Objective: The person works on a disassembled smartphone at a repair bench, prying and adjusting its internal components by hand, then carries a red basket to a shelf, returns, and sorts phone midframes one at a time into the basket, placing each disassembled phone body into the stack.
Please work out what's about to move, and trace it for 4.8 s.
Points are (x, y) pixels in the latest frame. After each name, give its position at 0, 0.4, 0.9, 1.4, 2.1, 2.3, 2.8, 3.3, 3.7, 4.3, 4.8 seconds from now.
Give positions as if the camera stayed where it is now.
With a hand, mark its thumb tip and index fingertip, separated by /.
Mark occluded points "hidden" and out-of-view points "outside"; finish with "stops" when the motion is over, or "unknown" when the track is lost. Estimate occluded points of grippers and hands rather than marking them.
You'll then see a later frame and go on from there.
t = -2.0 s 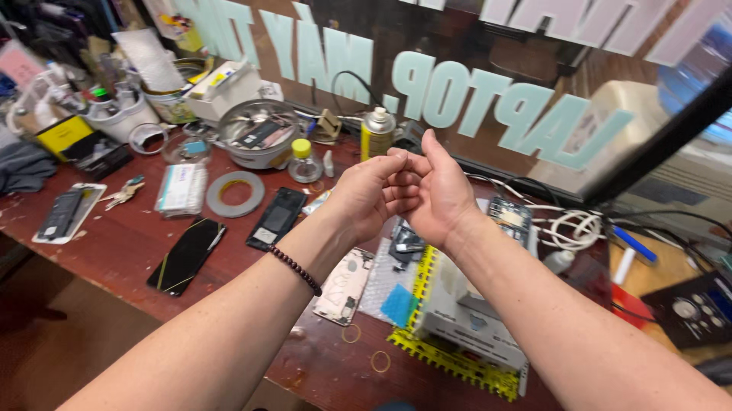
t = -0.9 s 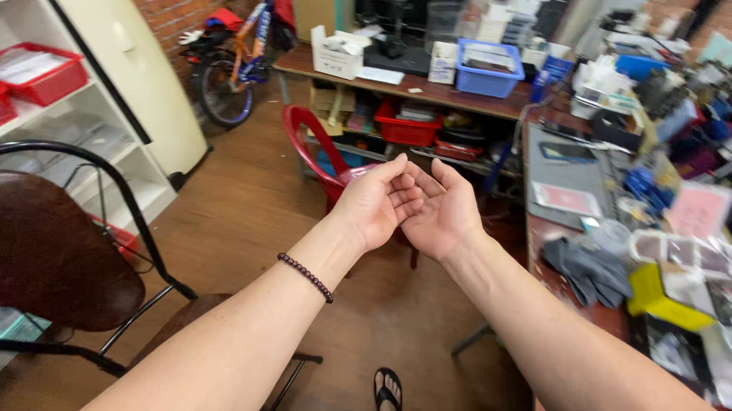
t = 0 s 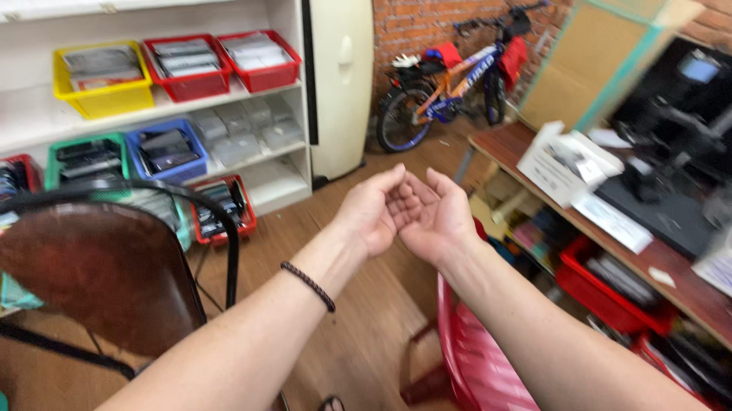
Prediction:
left hand: (398, 164)/(404, 179) (338, 116)/(341, 129) (295, 77)/(300, 86) (273, 72)/(279, 80) (262, 75)/(267, 81) (244, 76)/(251, 80) (202, 87)/(209, 90) (190, 100)/(199, 102) (198, 113)/(206, 113) (226, 239)/(229, 236) (246, 249)/(246, 248)
right hand: (430, 171)/(403, 175) (361, 117)/(346, 123) (312, 79)/(302, 85) (288, 72)/(282, 76) (275, 71)/(269, 76) (257, 70)/(251, 74) (212, 78)/(206, 85) (195, 85)/(191, 92) (199, 98)/(196, 114) (243, 176)/(234, 193) (251, 192)/(245, 208)

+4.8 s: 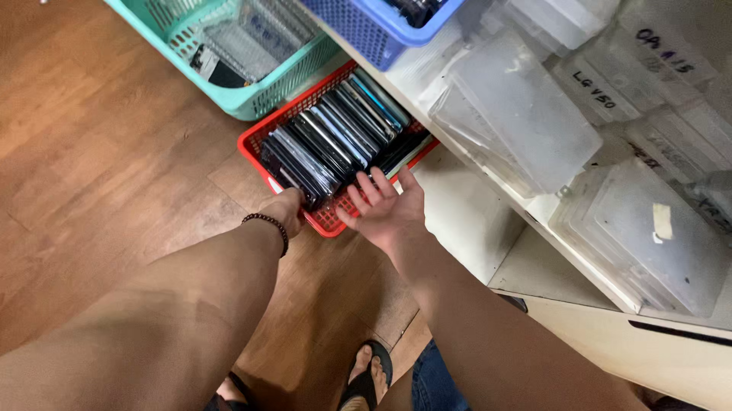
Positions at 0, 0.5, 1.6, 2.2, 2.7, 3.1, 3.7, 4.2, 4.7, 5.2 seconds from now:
red plastic basket of phone parts: (336, 148) (268, 222) hidden hidden hidden hidden hidden hidden hidden hidden
left hand: (310, 197)/(313, 195) (250, 285)/(257, 273) unknown
right hand: (407, 169)/(373, 167) (358, 216)/(361, 244) unknown

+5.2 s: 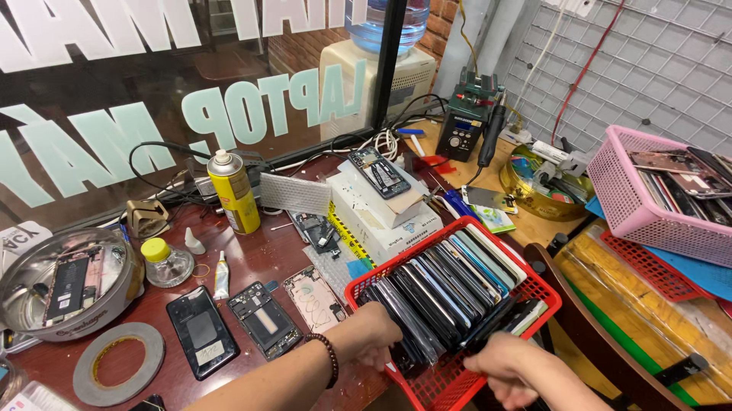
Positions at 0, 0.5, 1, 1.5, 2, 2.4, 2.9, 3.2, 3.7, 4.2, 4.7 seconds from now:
black phone midframe with silver strip: hidden (382, 342) (380, 334) (391, 288) (395, 253) (392, 245) (391, 247) (391, 247) (396, 244) (407, 246) (390, 312)
left hand: (397, 338)/(386, 357) (357, 310)/(364, 312) (355, 305)/(359, 308) (357, 266)/(365, 266) (365, 223)/(379, 219) (357, 217)/(371, 214) (339, 211)/(373, 206) (346, 212)/(373, 210) (354, 204)/(385, 207) (371, 208)/(395, 209) (345, 261)/(344, 252)
right hand: (471, 366)/(500, 386) (411, 337)/(414, 327) (409, 348)/(410, 338) (428, 306)/(423, 302) (444, 267)/(425, 268) (445, 270)/(422, 258) (436, 273)/(410, 261) (438, 273)/(411, 264) (435, 279)/(413, 265) (436, 282)/(416, 269) (407, 317)/(402, 310)

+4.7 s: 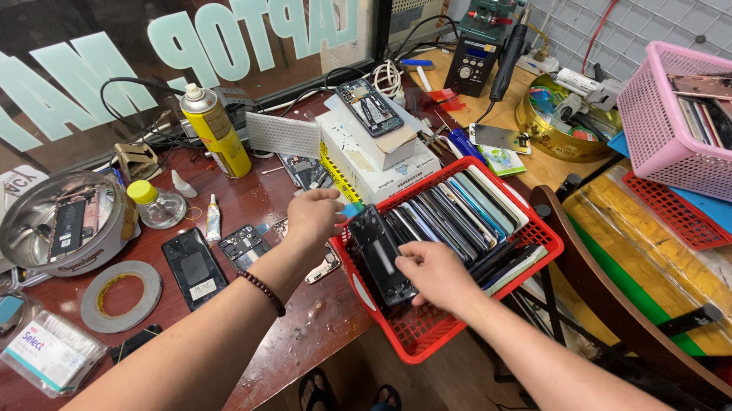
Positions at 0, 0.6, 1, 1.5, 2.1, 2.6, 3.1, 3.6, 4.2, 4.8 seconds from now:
black phone midframe with silver strip: (382, 256) (372, 274) (375, 286) hidden hidden hidden hidden hidden hidden hidden
left hand: (338, 206)/(338, 197) (348, 258)/(362, 249) (342, 268)/(364, 238) (349, 275)/(366, 255) (347, 275)/(368, 251) (349, 275)/(370, 241) (352, 272)/(375, 248) (362, 275)/(388, 244) (357, 273)/(376, 253) (361, 271)/(385, 246)
right hand: (398, 261)/(396, 254) (384, 292)/(381, 278) (393, 289)/(393, 279) (398, 291)/(401, 274) (401, 284)/(402, 274) (404, 275)/(406, 263) (420, 274)/(420, 263) (412, 273)/(415, 257) (414, 267)/(423, 265) (423, 276)/(429, 263)

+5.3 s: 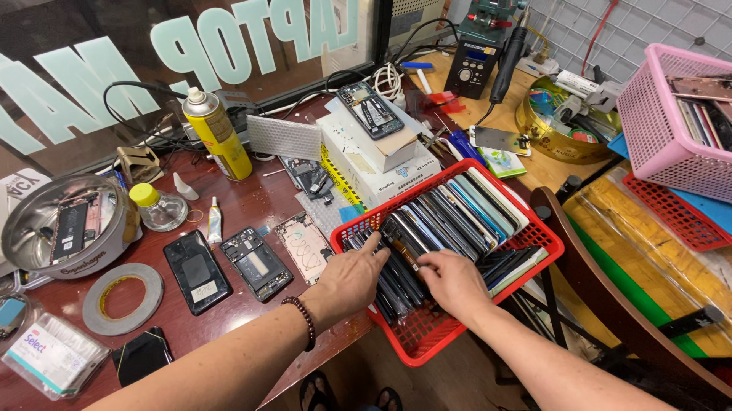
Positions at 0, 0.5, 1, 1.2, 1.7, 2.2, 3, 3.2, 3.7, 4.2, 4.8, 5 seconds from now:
left hand: (363, 280)/(382, 250) (366, 277)/(396, 247) (370, 278)/(402, 248) (370, 278)/(402, 248) (386, 260)/(398, 232) (389, 274)/(398, 259) (389, 273)/(408, 249) (388, 275)/(407, 250) (389, 273)/(415, 233) (394, 260)/(412, 232) (407, 269)/(428, 242) (405, 267)/(429, 240)
right hand: (424, 271)/(422, 260) (434, 265)/(430, 250) (442, 266)/(444, 252) (435, 273)/(437, 258) (422, 269)/(431, 266) (421, 269)/(423, 276) (429, 266)/(434, 255) (444, 259)/(449, 250) (441, 263)/(442, 256) (442, 262)/(448, 248) (456, 259)/(466, 256) (458, 258)/(468, 259)

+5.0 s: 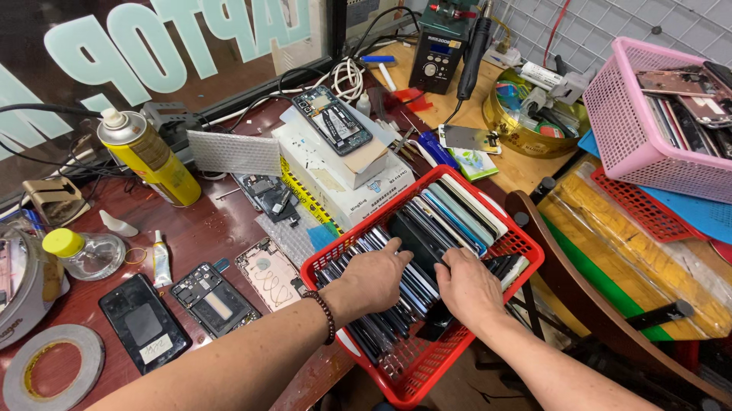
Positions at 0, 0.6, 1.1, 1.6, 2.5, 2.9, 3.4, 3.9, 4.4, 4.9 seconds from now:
left hand: (384, 284)/(407, 251) (370, 228)/(373, 216) (409, 268)/(417, 245) (390, 280)/(401, 254) (396, 281)/(405, 257) (396, 259)/(407, 234) (431, 247)/(435, 208) (423, 256)/(426, 229) (422, 257)/(426, 235) (423, 259)/(423, 234)
right hand: (438, 267)/(448, 267) (431, 262)/(434, 258) (446, 255)/(447, 245) (417, 266)/(425, 256) (418, 262)/(426, 263) (445, 247)/(442, 232) (453, 251)/(451, 236) (457, 236)/(457, 223) (434, 243)/(435, 238) (466, 218)/(464, 223)

